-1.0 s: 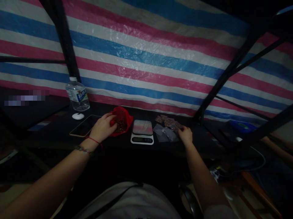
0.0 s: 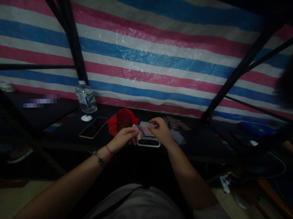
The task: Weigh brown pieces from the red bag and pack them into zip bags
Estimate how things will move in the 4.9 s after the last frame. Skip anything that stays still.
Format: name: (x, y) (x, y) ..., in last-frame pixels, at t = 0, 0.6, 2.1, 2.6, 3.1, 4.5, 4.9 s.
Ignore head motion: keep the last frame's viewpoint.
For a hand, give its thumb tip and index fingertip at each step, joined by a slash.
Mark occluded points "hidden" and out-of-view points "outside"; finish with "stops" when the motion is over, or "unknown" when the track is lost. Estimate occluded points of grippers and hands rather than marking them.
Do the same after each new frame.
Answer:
small clear zip bag: (142, 130) (141, 141) (125, 120) (125, 116) (135, 127) hidden hidden
left hand: (139, 133)/(139, 136) (143, 139)/(142, 144) (115, 122)/(116, 117) (115, 120)/(117, 114) (131, 129)/(132, 123) (134, 132)/(136, 131) (134, 131)/(135, 131)
right hand: (147, 129)/(146, 125) (141, 143)/(137, 145) (133, 116)/(130, 115) (132, 112)/(129, 113) (140, 124)/(139, 123) (170, 124)/(172, 124) (175, 115)/(174, 116)

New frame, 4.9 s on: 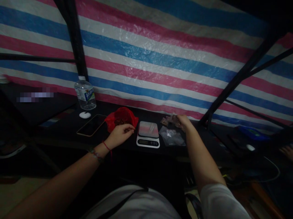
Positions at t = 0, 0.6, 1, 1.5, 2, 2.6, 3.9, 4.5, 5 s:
small clear zip bag: (174, 120) (143, 137) (144, 135) (141, 141) (142, 141) (130, 130) (120, 115) (122, 114) (153, 107)
left hand: (134, 131)/(135, 131) (139, 137)/(136, 141) (140, 133)/(139, 137) (143, 138)/(142, 141) (138, 142)/(137, 146) (124, 124)/(123, 128) (112, 119)/(113, 110) (114, 121)/(115, 111) (106, 117)/(108, 112)
right hand: (175, 116)/(175, 117) (148, 129)/(146, 130) (151, 131)/(150, 131) (141, 141)/(137, 145) (147, 138)/(148, 144) (138, 132)/(138, 129) (124, 111)/(122, 110) (126, 111)/(125, 111) (160, 107)/(162, 107)

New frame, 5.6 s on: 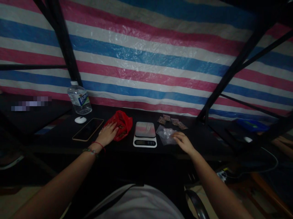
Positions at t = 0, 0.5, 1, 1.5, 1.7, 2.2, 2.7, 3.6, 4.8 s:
small clear zip bag: (175, 122) (173, 122) (174, 114) (135, 111) (138, 114) (142, 118) (137, 139) (133, 141) (119, 119)
left hand: (118, 128)/(117, 124) (119, 130)/(119, 129) (106, 118)/(105, 114) (131, 115)/(132, 118) (135, 116)/(135, 119) (140, 119)/(140, 123) (138, 138)/(136, 143) (125, 141)/(129, 145) (108, 127)/(109, 116)
right hand: (175, 138)/(171, 138) (175, 125)/(173, 121) (177, 109)/(175, 110) (139, 105)/(137, 106) (141, 109)/(139, 110) (138, 125)/(139, 116) (137, 140)/(135, 142) (141, 139)/(141, 129) (121, 113)/(119, 112)

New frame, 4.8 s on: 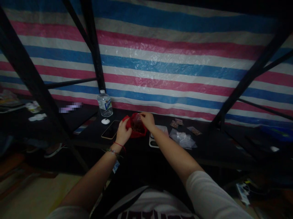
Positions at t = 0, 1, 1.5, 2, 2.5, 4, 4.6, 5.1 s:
small clear zip bag: (137, 121) (138, 120) (149, 121) (149, 125) (183, 124) (174, 144) stops
left hand: (129, 128)/(130, 119) (131, 129)/(132, 120) (135, 127)/(133, 119) (142, 128)/(141, 126) (138, 126)/(140, 127) (172, 141)/(175, 137) (172, 139)/(175, 135) (172, 140)/(174, 135)
right hand: (139, 116)/(137, 116) (143, 116)/(140, 115) (155, 122)/(157, 121) (155, 124)/(157, 124) (190, 124)/(192, 123) (180, 137)/(179, 140) (179, 138)/(179, 142) (178, 139)/(177, 140)

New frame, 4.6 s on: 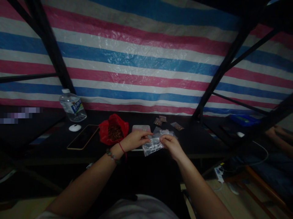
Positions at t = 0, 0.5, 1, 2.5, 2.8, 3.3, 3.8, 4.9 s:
small clear zip bag: (153, 145) (153, 145) (177, 134) (174, 138) stops
small clear zip bag: (177, 126) (177, 126) (177, 126) (131, 136) (134, 146) (133, 147) (132, 145) (110, 123)
left hand: (151, 141)/(155, 136) (151, 142)/(154, 136) (134, 135)/(137, 132) (128, 136)/(128, 138) (133, 142)/(131, 146) (134, 146)/(132, 149) (126, 146)/(126, 150) (99, 124)/(99, 118)
right hand: (159, 139)/(160, 142) (158, 140)/(158, 141) (182, 137)/(180, 135) (137, 137)/(138, 134) (128, 150)/(128, 147) (134, 146)/(135, 153) (136, 142)/(137, 146) (115, 116)/(113, 116)

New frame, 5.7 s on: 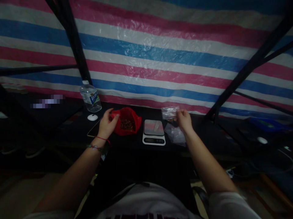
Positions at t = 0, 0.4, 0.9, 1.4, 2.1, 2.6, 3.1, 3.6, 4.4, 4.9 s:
small clear zip bag: (170, 114) (187, 135) hidden hidden hidden hidden hidden hidden hidden hidden
small clear zip bag: (175, 115) (175, 115) (175, 115) (174, 115) (149, 125) (151, 140) (148, 141) (145, 136) (138, 126) (129, 117)
left hand: (118, 115)/(113, 109) (116, 115)/(110, 108) (130, 127)/(132, 124) (136, 132)/(140, 127) (144, 132)/(142, 134) (149, 139)/(146, 142) (148, 144)/(145, 148) (138, 137)/(140, 141) (134, 126)/(136, 127) (120, 119)/(119, 112)
right hand: (177, 110)/(178, 112) (194, 140)/(191, 138) (187, 132)/(186, 128) (174, 118)/(172, 116) (153, 122)/(151, 121) (145, 145)/(143, 143) (149, 145)/(152, 149) (150, 140)/(149, 139) (145, 131)/(145, 128) (137, 114)/(136, 113)

